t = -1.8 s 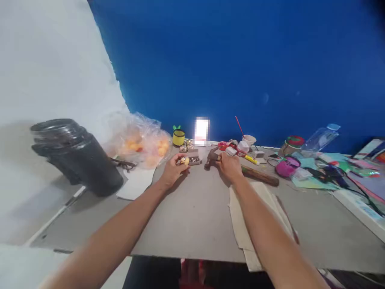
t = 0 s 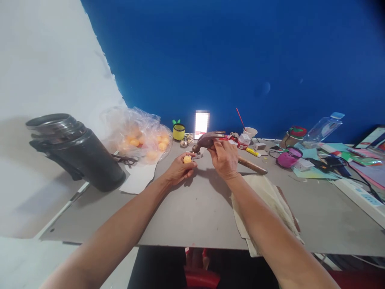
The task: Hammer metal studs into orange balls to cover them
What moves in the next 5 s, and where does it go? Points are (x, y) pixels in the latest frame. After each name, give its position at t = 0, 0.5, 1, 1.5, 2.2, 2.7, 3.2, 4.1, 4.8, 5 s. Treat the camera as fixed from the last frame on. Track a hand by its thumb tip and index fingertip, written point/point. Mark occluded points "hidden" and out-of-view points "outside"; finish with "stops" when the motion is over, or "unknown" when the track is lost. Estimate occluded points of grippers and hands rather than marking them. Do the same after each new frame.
right hand: (207, 148)/(210, 141) (205, 150)/(206, 143) (208, 149)/(209, 141) (206, 150)/(207, 142) (205, 151)/(204, 144) (208, 147)/(209, 139) (206, 148)/(207, 141) (201, 152)/(202, 149) (202, 151)/(202, 145) (202, 151)/(202, 144)

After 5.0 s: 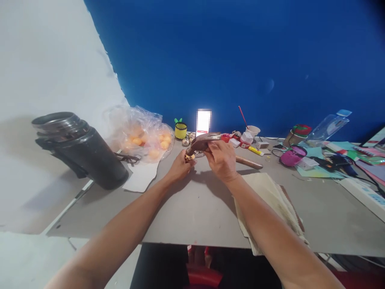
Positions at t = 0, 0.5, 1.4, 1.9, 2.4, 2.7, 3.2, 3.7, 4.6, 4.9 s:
claw hammer with wooden handle: (236, 159) (238, 158) (248, 163) stops
orange ball with metal studs: (189, 157) (187, 157) (186, 156) hidden hidden hidden hidden hidden (194, 165) (194, 165)
left hand: (194, 163)/(191, 159) (196, 163)/(191, 159) (194, 161)/(192, 153) (190, 154)/(188, 159) unknown
right hand: (204, 150)/(203, 143) (206, 150)/(206, 143) (221, 155)/(220, 152) (217, 153)/(216, 151) (217, 153)/(215, 151) (217, 152)/(215, 151) (216, 152)/(215, 151) (216, 152)/(215, 151) (198, 157)/(196, 158) (199, 158)/(194, 158)

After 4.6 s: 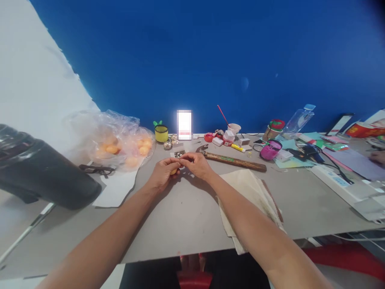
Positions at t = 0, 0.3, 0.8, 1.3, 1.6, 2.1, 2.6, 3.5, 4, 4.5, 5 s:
orange ball with metal studs: (176, 170) (176, 170) (177, 166) (179, 164) (180, 163) (180, 165) (180, 167) (180, 166) (180, 167) stops
left hand: (182, 165)/(181, 165) (181, 164)/(179, 163) (182, 164)/(182, 160) (186, 168)/(183, 159) (187, 167)/(183, 159) (186, 170)/(185, 160) (185, 172)/(185, 160) stops
right hand: (180, 161)/(178, 162) (181, 162)/(176, 162) (185, 158)/(184, 160) (186, 155)/(188, 154) (185, 159)/(187, 157) (184, 163)/(185, 161) (185, 163)/(186, 162) (185, 163)/(186, 162) (185, 164)/(186, 162) (184, 165)/(186, 164) (182, 167)/(184, 166)

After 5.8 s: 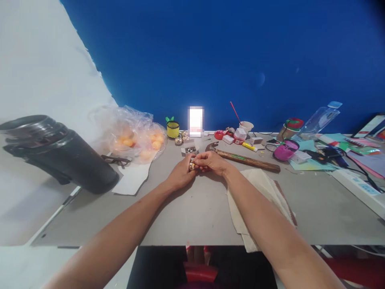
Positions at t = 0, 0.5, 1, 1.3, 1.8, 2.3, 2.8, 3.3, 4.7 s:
left hand: (197, 170)/(198, 159) (197, 170)/(198, 160) (196, 171)/(198, 161) (196, 171)/(199, 162) (197, 171)/(200, 168) (198, 170)/(200, 167) (199, 170)/(199, 167) (197, 170)/(198, 164) (195, 171)/(195, 168)

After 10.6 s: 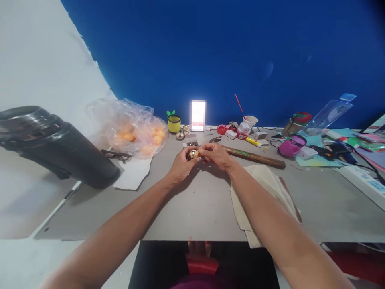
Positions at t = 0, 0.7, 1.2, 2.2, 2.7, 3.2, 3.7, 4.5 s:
right hand: (198, 151)/(200, 154) (195, 155)/(197, 157) (205, 142)/(207, 144) (196, 157)/(199, 159) (193, 156)/(194, 159) (196, 150)/(199, 152) (193, 156)/(197, 158) (193, 154)/(193, 156)

